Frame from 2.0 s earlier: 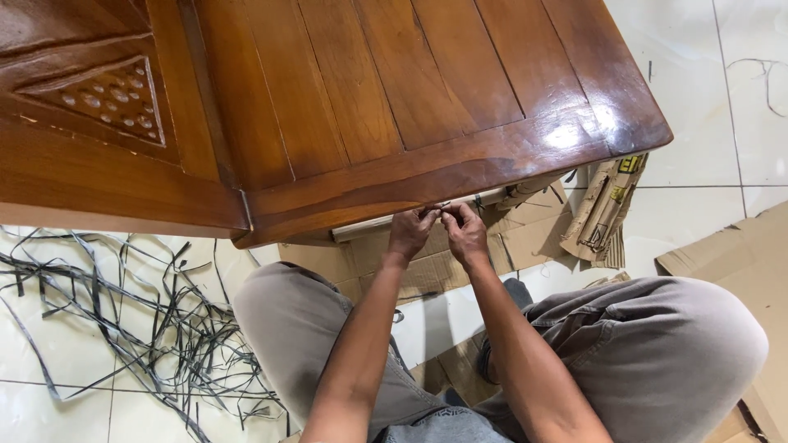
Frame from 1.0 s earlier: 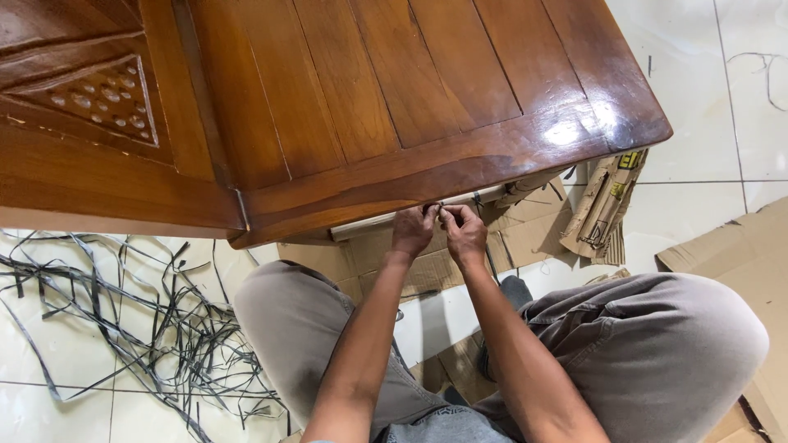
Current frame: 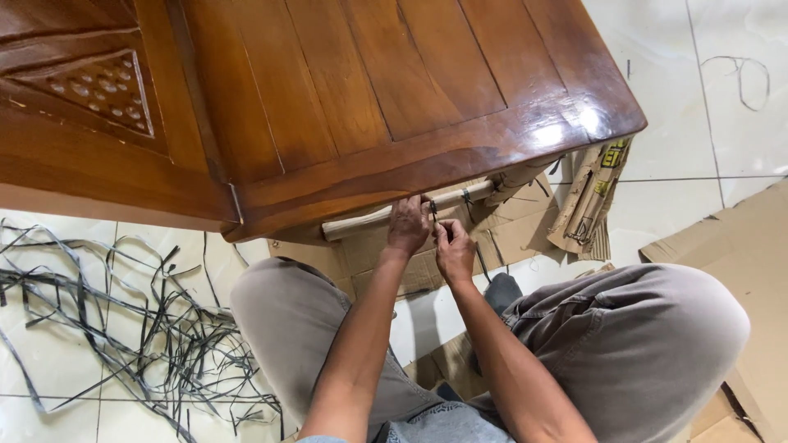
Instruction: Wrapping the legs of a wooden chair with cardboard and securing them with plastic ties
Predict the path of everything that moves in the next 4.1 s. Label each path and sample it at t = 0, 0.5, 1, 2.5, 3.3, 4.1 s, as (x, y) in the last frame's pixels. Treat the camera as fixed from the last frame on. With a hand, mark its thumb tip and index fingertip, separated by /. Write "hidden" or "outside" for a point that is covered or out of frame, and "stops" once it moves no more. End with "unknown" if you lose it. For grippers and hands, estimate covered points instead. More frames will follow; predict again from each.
black plastic tie: (433, 210) (429, 204) (401, 215) stops
left hand: (426, 209)/(428, 205) (439, 215)/(429, 204) (423, 226)/(420, 201) (299, 327)/(299, 328) (276, 358)/(272, 356) (271, 364)/(261, 363)
right hand: (436, 225)/(435, 227) (437, 259)/(441, 258) (427, 268)/(429, 268) (306, 324)/(313, 328) (297, 355)/(303, 351) (301, 354)/(306, 353)

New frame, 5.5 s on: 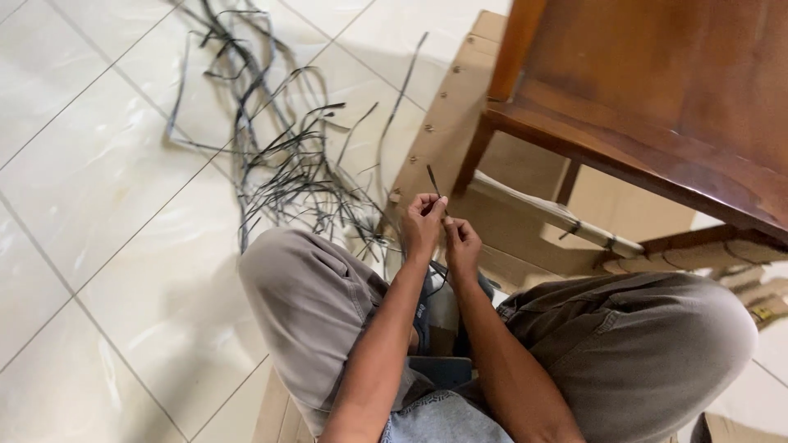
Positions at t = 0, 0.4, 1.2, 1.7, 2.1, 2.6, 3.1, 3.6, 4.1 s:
black plastic tie: (441, 203) (502, 244) (510, 263) (508, 248) (512, 249) (503, 234) (517, 216) (522, 205) (520, 209)
left hand: (444, 202)/(440, 201) (526, 204)/(521, 197) (523, 210)/(524, 211) (515, 210)/(507, 211) (523, 208)/(515, 208) (495, 201)/(493, 205) (520, 202)/(520, 197) (514, 210)/(518, 205) (512, 203)/(522, 198)
right hand: (447, 220)/(443, 224) (499, 252)/(495, 256) (522, 247)/(518, 245) (512, 236)/(515, 234) (513, 236)/(513, 234) (498, 241)/(491, 239) (519, 223)/(514, 224) (529, 201)/(525, 210) (555, 203)/(542, 203)

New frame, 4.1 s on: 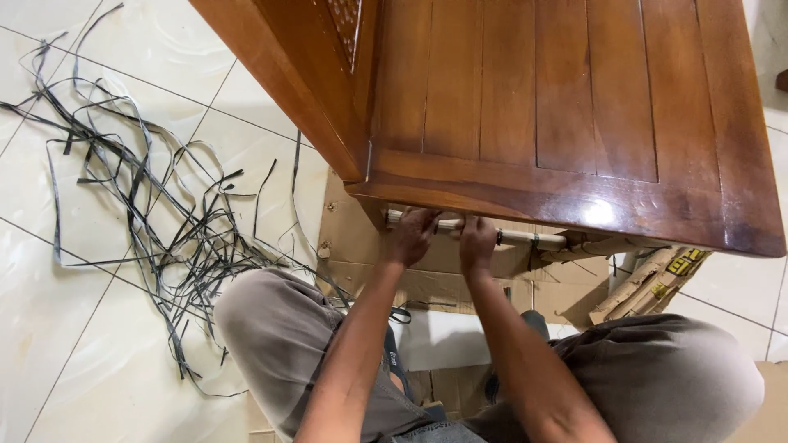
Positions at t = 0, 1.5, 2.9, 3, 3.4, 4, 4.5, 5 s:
left hand: (435, 220)/(442, 213) (432, 212)/(434, 206) (436, 224)/(441, 222) (434, 223)/(438, 222) (432, 225)/(436, 223) (435, 229)/(441, 229) (432, 229)/(438, 226) (429, 224)/(437, 218)
right hand: (473, 212)/(462, 214) (437, 243)/(432, 241) (437, 247)/(438, 244) (438, 250)/(438, 248) (429, 259)/(431, 259) (438, 238)/(438, 237) (443, 230)/(449, 228) (440, 231)/(436, 234)

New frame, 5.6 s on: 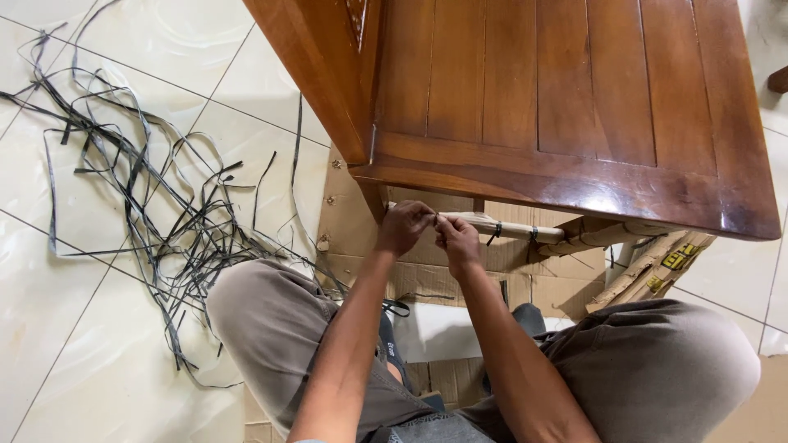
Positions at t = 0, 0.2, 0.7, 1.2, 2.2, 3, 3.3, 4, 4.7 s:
right hand: (439, 217)/(440, 219) (439, 221)/(439, 223) (438, 231)/(437, 232) (437, 229)/(437, 231) (428, 228)/(427, 223) (432, 223)/(435, 223) (435, 221)/(441, 218) (429, 229)/(430, 226) (432, 228)/(430, 222)

